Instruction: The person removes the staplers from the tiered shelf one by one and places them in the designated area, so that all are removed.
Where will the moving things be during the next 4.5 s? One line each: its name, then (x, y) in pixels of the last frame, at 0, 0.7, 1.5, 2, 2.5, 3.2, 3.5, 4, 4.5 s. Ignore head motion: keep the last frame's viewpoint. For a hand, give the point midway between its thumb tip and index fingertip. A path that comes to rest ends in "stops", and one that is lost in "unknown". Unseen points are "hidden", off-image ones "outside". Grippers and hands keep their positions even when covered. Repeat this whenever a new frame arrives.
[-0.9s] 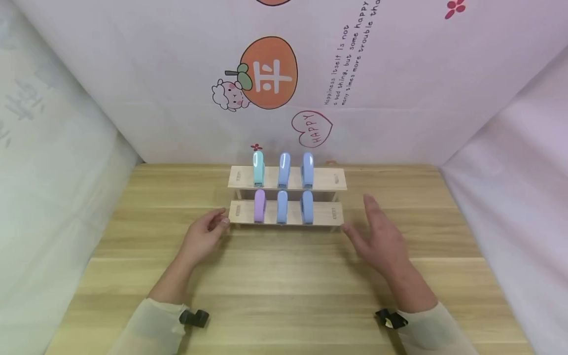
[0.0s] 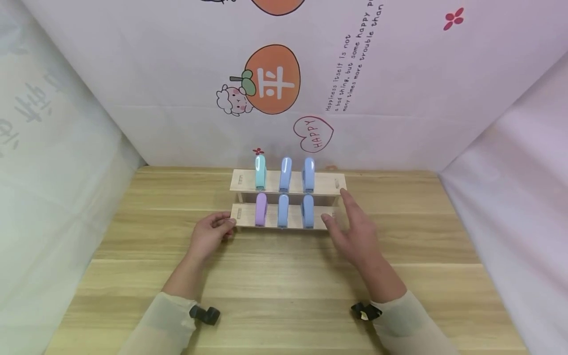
blue mini stapler: (309, 175) (309, 175) (309, 175) (309, 175) (310, 174) (312, 173) (315, 173) (326, 173) (336, 174)
right hand: (339, 204) (324, 188) (314, 174) (313, 170) (313, 169) (317, 168) (321, 168) (333, 169) (343, 168)

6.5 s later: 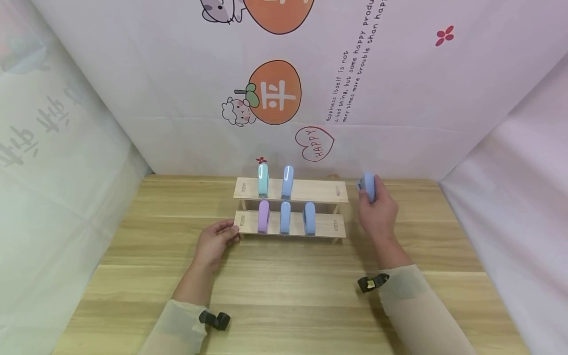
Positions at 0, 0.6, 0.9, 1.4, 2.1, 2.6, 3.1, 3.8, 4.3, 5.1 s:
blue mini stapler: (368, 187) (372, 191) (373, 193) (373, 196) (371, 199) (370, 200) (368, 200) stops
right hand: (375, 182) (379, 187) (379, 188) (380, 192) (377, 196) (377, 198) (375, 200) (376, 199) (380, 196) (375, 187)

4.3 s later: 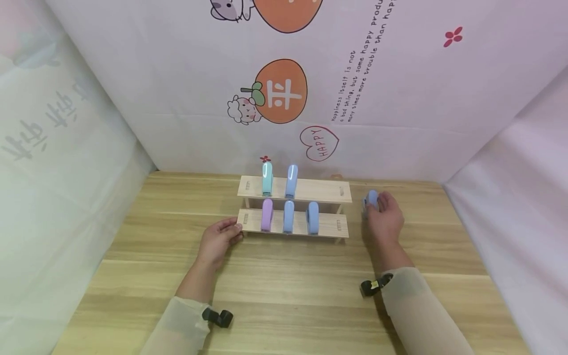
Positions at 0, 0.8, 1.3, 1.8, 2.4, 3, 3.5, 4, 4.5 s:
right hand: (384, 197) (379, 188) (368, 181) (360, 181) (348, 180) (336, 179) (324, 181) (316, 179) (307, 178)

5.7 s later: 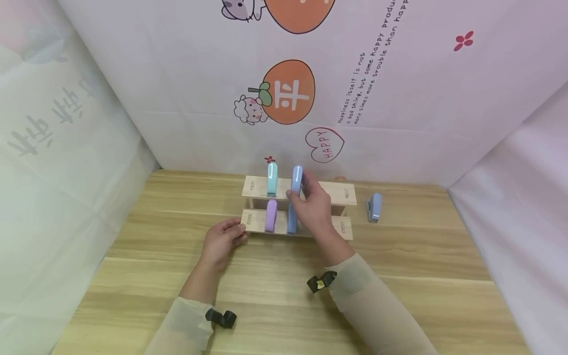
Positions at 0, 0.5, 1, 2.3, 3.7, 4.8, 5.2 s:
blue mini stapler: (296, 180) (295, 181) (295, 180) (309, 181) (329, 183) (344, 184) (350, 186)
right hand: (302, 179) (300, 179) (301, 179) (316, 180) (336, 180) (351, 183) (358, 184)

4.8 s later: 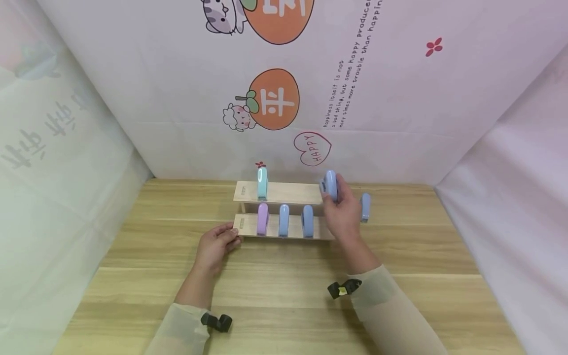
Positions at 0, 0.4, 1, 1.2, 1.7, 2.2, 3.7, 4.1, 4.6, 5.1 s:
blue mini stapler: (330, 185) (336, 187) (344, 188) (346, 190) (353, 190) (358, 193) (376, 196) (381, 197) (384, 198) (384, 201)
right hand: (337, 184) (344, 185) (351, 187) (353, 188) (359, 189) (365, 192) (381, 195) (387, 196) (391, 198) (391, 199)

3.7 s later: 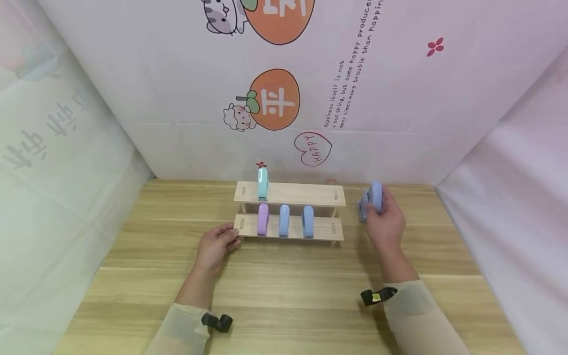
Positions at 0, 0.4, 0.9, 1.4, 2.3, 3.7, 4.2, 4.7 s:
right hand: (382, 195) (388, 197) (391, 199) (392, 200) (388, 204) (387, 206) (392, 202) (387, 196)

